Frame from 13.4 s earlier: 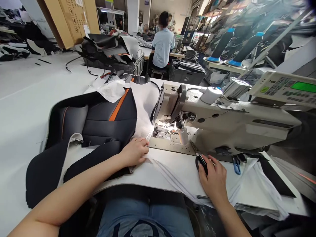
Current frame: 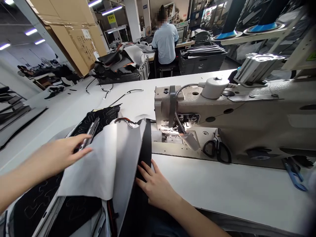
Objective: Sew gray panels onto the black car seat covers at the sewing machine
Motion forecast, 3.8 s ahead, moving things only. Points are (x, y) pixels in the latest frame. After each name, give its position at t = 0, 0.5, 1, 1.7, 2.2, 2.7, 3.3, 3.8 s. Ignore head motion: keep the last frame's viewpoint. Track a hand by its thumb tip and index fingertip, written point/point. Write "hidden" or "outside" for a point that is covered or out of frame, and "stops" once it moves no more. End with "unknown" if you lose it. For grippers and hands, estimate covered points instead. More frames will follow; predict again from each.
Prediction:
black and gray fabric panel: (141, 191) (144, 179) (141, 197) (153, 217) (156, 224) (156, 226) (159, 226) (158, 208)
seat cover with gray and black quilted backing: (81, 168) (92, 155) (95, 154) (107, 157) (108, 160) (108, 162) (106, 163) (107, 159)
left hand: (101, 147)/(101, 137) (142, 133)/(140, 123) (148, 137)/(151, 131) (160, 146)/(163, 138) (161, 145)/(163, 141) (162, 144)/(165, 140) (162, 142)/(165, 139) (162, 167)/(162, 147)
right hand: (143, 194)/(134, 178) (132, 207)/(133, 206) (141, 198)/(140, 191) (151, 195)/(146, 183) (151, 199)/(148, 184) (152, 201)/(147, 190) (156, 201)/(148, 192) (145, 227)/(143, 217)

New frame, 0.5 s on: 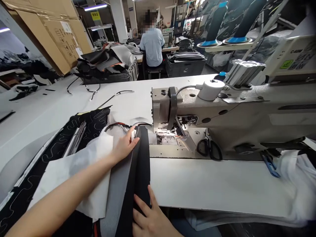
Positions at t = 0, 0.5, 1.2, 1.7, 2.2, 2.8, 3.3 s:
black and gray fabric panel: (142, 188) (140, 209) (156, 230) outside outside outside (159, 218)
seat cover with gray and black quilted backing: (79, 168) (83, 167) (98, 169) (99, 172) (100, 174) (97, 176) (99, 171)
left hand: (137, 137)/(134, 126) (143, 141)/(146, 134) (157, 149)/(159, 141) (157, 149)/(159, 144) (158, 147)/(160, 143) (158, 145)/(161, 142) (160, 171)/(158, 151)
right hand: (131, 224)/(132, 221) (141, 210)/(138, 201) (151, 205)/(145, 192) (151, 210)/(147, 193) (152, 211)/(147, 200) (157, 211)/(148, 202) outside/(144, 232)

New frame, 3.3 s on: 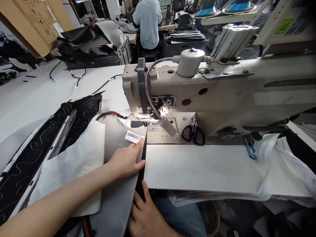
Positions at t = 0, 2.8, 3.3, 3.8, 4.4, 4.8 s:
black and gray fabric panel: (138, 197) hidden (104, 235) (118, 219) (122, 201) (126, 201)
seat cover with gray and black quilted backing: (74, 158) (81, 179) (57, 172) (73, 154) (80, 145) (82, 141)
left hand: (141, 157)/(142, 137) (22, 230)/outside (39, 170)/(38, 179) (133, 166)/(138, 146) (135, 161)/(139, 143) (141, 147)/(144, 131)

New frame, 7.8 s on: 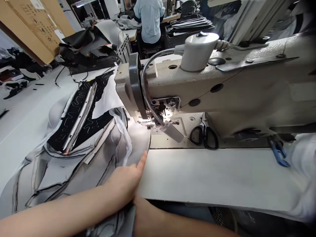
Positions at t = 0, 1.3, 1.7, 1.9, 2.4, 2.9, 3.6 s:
black and gray fabric panel: hidden (101, 218) (107, 213) (109, 211) (117, 209) (123, 194) (124, 190)
seat cover with gray and black quilted backing: (89, 145) (90, 139) (89, 139) (90, 137) (92, 135) (93, 131) (92, 127)
left hand: (131, 177)/(145, 153) (126, 164)/(140, 146) (135, 160)/(143, 140) (137, 155)/(144, 136) (132, 158)/(143, 143) (139, 145)/(146, 135) (137, 134)/(142, 138)

